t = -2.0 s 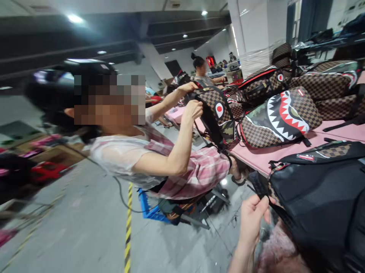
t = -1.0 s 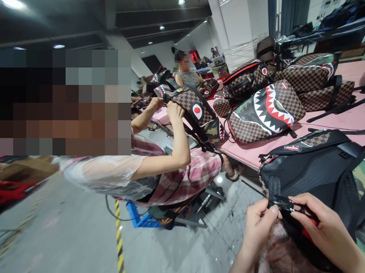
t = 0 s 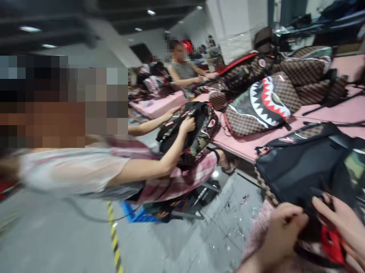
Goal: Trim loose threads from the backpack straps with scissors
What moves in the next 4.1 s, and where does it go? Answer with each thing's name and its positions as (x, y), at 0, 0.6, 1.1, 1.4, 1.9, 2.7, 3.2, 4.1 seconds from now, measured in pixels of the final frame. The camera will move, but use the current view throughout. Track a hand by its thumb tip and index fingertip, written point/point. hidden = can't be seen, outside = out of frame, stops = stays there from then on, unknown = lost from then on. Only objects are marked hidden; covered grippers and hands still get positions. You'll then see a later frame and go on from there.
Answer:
checkered camouflage backpack with black straps: (311, 174) (319, 169) (323, 170) (324, 173) (315, 172) (317, 169) (324, 169) (327, 171)
black thread snips with red ribbon: (328, 209) (324, 213) (325, 212) (353, 222) (364, 197) (359, 194) (358, 190) (350, 203)
left hand: (310, 221)/(305, 228) (305, 208)/(305, 219) (307, 210)/(307, 216) (295, 204)/(295, 215) (344, 180)/(339, 179) (331, 174)/(330, 178) (339, 204)/(325, 200) (328, 184)/(324, 176)
right hand: (314, 201)/(309, 197) (330, 216)/(322, 205) (333, 215)/(321, 208) (351, 220)/(339, 214) (351, 195)/(348, 197) (360, 193)/(356, 194) (342, 184)/(340, 187) (338, 198)/(330, 194)

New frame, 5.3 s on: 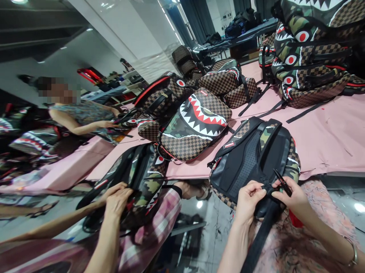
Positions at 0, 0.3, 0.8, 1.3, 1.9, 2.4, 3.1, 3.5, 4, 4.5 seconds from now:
checkered camouflage backpack with black straps: (255, 165) (255, 164) (254, 164) (255, 164) (255, 164) (254, 165) (253, 169) (247, 169) (257, 158) (259, 133)
black thread snips with red ribbon: (283, 184) (294, 194) (288, 199) (288, 198) (294, 194) (282, 203) (291, 185) (298, 153) (308, 129) (289, 164)
left hand: (268, 191)/(266, 193) (267, 192)/(267, 189) (268, 192)/(270, 194) (271, 194)/(273, 195) (265, 186)/(260, 199) (265, 183)/(259, 198) (249, 188)/(251, 189) (221, 178)/(219, 172) unknown
right hand: (273, 190)/(277, 185) (290, 196)/(284, 189) (284, 202)/(281, 201) (285, 201)/(284, 204) (288, 197)/(285, 191) (284, 205)/(281, 198) (283, 180)/(284, 183) (292, 152)/(290, 153) (293, 132)/(294, 134) (279, 162)/(283, 148)

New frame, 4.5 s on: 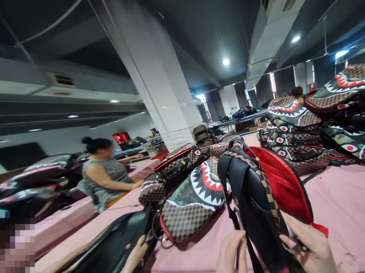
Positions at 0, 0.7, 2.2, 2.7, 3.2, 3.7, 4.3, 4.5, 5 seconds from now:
checkered camouflage backpack with black straps: (265, 206) (266, 211) (273, 194) (274, 195) (272, 191) (272, 190) (272, 193) (272, 191) (273, 189)
black thread snips with red ribbon: (297, 241) (296, 219) (314, 212) (326, 235) outside (311, 271) (302, 248) (306, 245) hidden
left hand: (246, 245)/(241, 227) (258, 212)/(262, 221) outside/(268, 254) outside/(281, 259) (282, 270)/(280, 251) (282, 272)/(280, 252) outside/(277, 257) outside/(269, 255) outside/(275, 260)
right hand: (289, 239)/(285, 221) (303, 226)/(293, 210) (299, 228)/(296, 220) (308, 241)/(306, 241) outside outside (308, 260)/(305, 251) (311, 254)/(304, 244) unknown

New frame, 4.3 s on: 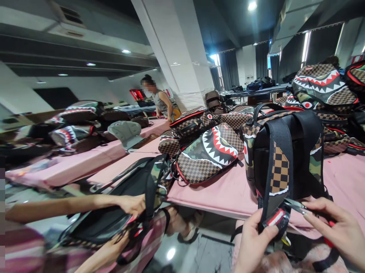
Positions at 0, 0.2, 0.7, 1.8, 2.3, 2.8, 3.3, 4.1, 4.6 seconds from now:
black thread snips with red ribbon: (302, 209) (306, 207) hidden (286, 218) (284, 205) (288, 206) (290, 204) (299, 215) (303, 217)
left hand: (279, 227)/(277, 210) (276, 230)/(269, 207) (277, 232)/(273, 211) (280, 233)/(278, 214) (272, 233)/(270, 209) (261, 208)/(265, 216) (263, 209)/(269, 211) (273, 199)/(280, 200) (288, 198)/(292, 198)

